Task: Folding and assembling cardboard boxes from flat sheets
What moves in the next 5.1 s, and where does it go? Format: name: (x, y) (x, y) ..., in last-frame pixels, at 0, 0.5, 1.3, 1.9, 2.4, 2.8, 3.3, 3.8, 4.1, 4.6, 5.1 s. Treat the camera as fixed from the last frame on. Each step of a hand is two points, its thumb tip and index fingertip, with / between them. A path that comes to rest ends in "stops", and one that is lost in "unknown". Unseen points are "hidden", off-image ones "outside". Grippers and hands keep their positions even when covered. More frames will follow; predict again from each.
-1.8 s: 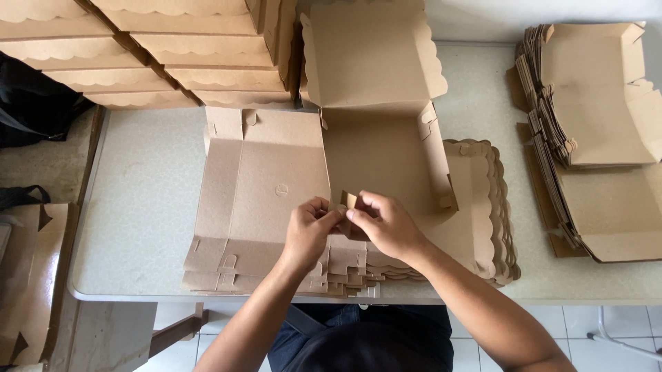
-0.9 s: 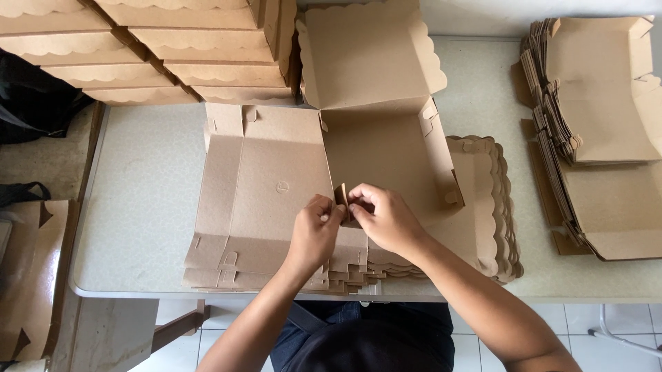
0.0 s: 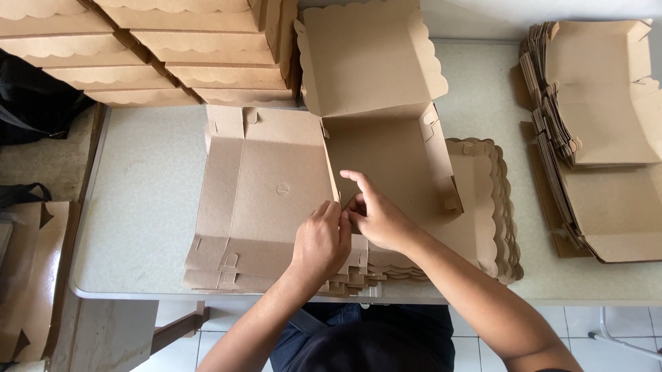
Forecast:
brown cardboard box with scalloped lid: (381, 131) (382, 133) (378, 130) (377, 132) (377, 131) (378, 124) (383, 139) (400, 152) (373, 152) (366, 157) (347, 140)
left hand: (346, 217)/(340, 228) (346, 219)/(340, 226) (318, 215)/(312, 224) (321, 138)/(319, 148) (318, 140)/(317, 140) (322, 134)/(311, 111) (321, 110)/(301, 84) (384, 132)/(345, 119) (501, 172)/(483, 141) (487, 141)/(480, 152) (468, 119)/(461, 136)
right hand: (349, 217)/(342, 177) (351, 220)/(340, 179) (408, 166)/(421, 142) (430, 135)/(431, 142) (431, 111)/(437, 84) (443, 108)/(449, 76) (494, 93)/(500, 75) (523, 105)/(525, 99) (500, 167)/(490, 115) (477, 136)/(483, 137) (467, 136)/(463, 142)

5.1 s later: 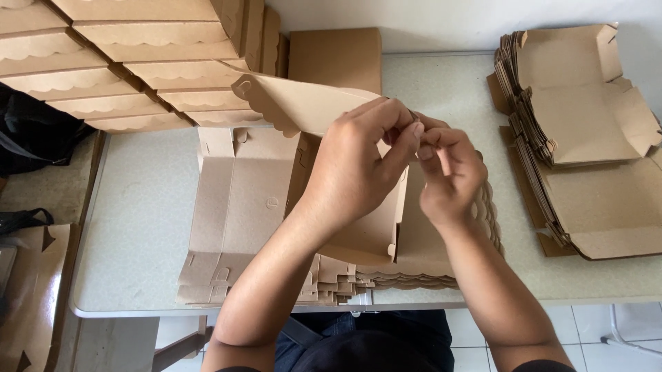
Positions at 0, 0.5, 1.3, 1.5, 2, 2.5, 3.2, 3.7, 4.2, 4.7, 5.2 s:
brown cardboard box with scalloped lid: (310, 150) (326, 167) (327, 167) (326, 166) (328, 165) (321, 165) (323, 164) (322, 170) (322, 167) stops
left hand: (413, 125)/(408, 140) (418, 153)/(413, 161) (408, 153)/(413, 154) (405, 157)/(412, 155) (404, 169)/(418, 158) (403, 161)/(407, 163) (408, 167)/(406, 171) (399, 171)/(402, 177) (401, 159)/(403, 167) (398, 167)/(406, 162) (380, 169)/(400, 167)
right hand: (423, 141)/(421, 146) (437, 142)/(441, 143) (427, 151)/(433, 154) (422, 154)/(429, 159) (423, 159)/(430, 165) (424, 157)/(429, 162) (421, 163)/(429, 167) (419, 163)/(425, 170) (419, 165)/(426, 169) (412, 164)/(419, 168) (409, 162)/(416, 167)

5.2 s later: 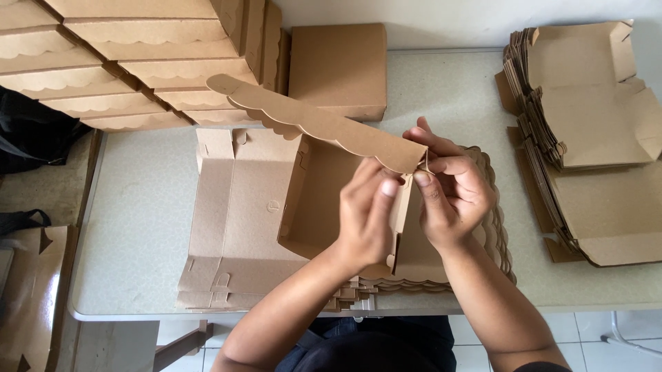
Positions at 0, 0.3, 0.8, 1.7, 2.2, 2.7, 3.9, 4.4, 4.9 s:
brown cardboard box with scalloped lid: (327, 173) (326, 175) (326, 174) (320, 184) (320, 182) (325, 184) (367, 191) (351, 218) (351, 221)
left hand: (388, 180)/(409, 177) (406, 181)/(416, 174) (406, 176)/(415, 162) (401, 190)/(396, 188) (401, 172)/(402, 175) (409, 173)/(412, 154) (303, 142)/(306, 138) (337, 163)/(337, 158) (335, 184)/(340, 179)
right hand: (419, 173)/(426, 177) (420, 173)/(425, 178) (416, 172)/(423, 176) (426, 178)/(432, 174) (406, 186)/(415, 178) (424, 151)/(434, 165) (494, 90)/(501, 106) (352, 191)/(345, 147) (358, 169)/(352, 162)

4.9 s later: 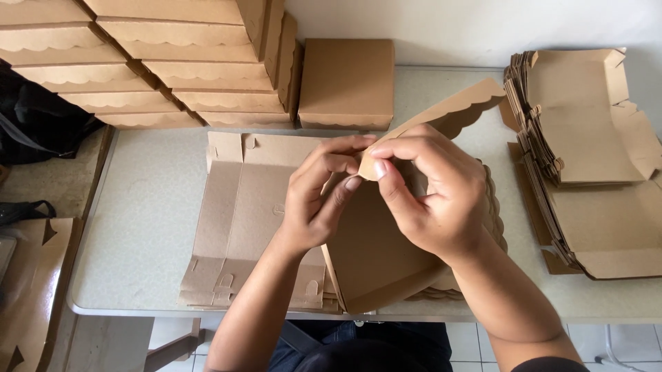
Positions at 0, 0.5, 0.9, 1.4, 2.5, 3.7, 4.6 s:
brown cardboard box with scalloped lid: (370, 212) (368, 207) (367, 193) (359, 193) (355, 208) (358, 213) (385, 243)
left hand: (355, 178)/(358, 175) (348, 174)/(352, 179) (347, 163)/(350, 167) (335, 145)/(333, 142) (342, 158)/(340, 155) (346, 162)/(344, 160) (358, 201)/(343, 150)
right hand: (384, 161)/(375, 155) (383, 152)/(386, 148) (380, 133)/(390, 129) (360, 151)/(379, 146) (361, 162)/(376, 174) (361, 175)/(365, 173) (354, 155)/(350, 149)

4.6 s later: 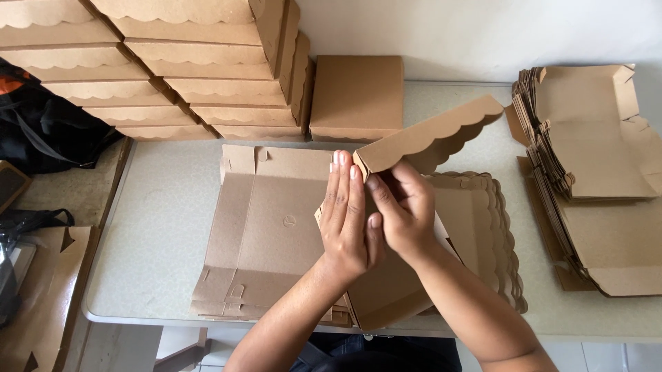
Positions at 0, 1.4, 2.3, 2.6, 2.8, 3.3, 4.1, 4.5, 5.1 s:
brown cardboard box with scalloped lid: (398, 258) (370, 209) (372, 210) (372, 202) (375, 212) (360, 200) (372, 211) (377, 194) (365, 177)
left hand: (372, 217)/(358, 168) (305, 160)/(305, 134) (310, 186)/(311, 187) (304, 176)/(303, 180) (306, 183)/(305, 186) (307, 166)/(312, 154) (314, 252)/(310, 175) (317, 206)/(301, 159) (320, 199)/(294, 154)
right hand: (368, 172)/(363, 166) (436, 142)/(426, 126) (439, 171)/(439, 175) (438, 159)/(436, 160) (439, 163)/(439, 163) (412, 167)/(407, 165) (410, 179)/(406, 159) (420, 167)/(415, 146) (416, 171)/(410, 145)

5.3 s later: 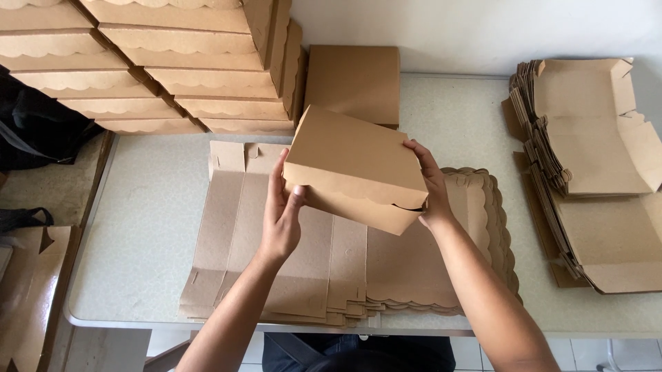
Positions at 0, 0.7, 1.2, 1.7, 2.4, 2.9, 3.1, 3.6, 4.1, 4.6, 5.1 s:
brown cardboard box with scalloped lid: (356, 169) (357, 167) (345, 167) (343, 159) (328, 149) (325, 142) (324, 139) (324, 138) (328, 137) (340, 134) (340, 129)
left hand: (293, 186)/(279, 152) (325, 200)/(284, 157) (374, 214)/(277, 161) (397, 220)/(326, 164) (369, 187)/(322, 151) (379, 201)/(336, 150) (377, 200)/(346, 154) (368, 200)/(387, 179) (371, 198)/(392, 175) (387, 196)/(385, 166) (387, 186)/(379, 158)
right hand: (411, 166)/(407, 142) (432, 171)/(414, 153) (416, 173)/(410, 157) (413, 181)/(411, 163) (397, 193)/(394, 153) (399, 188)/(396, 146) (396, 178)/(398, 147) (390, 179)/(395, 178) (393, 165)/(409, 174) (420, 163)/(422, 174) (415, 162)/(423, 166)

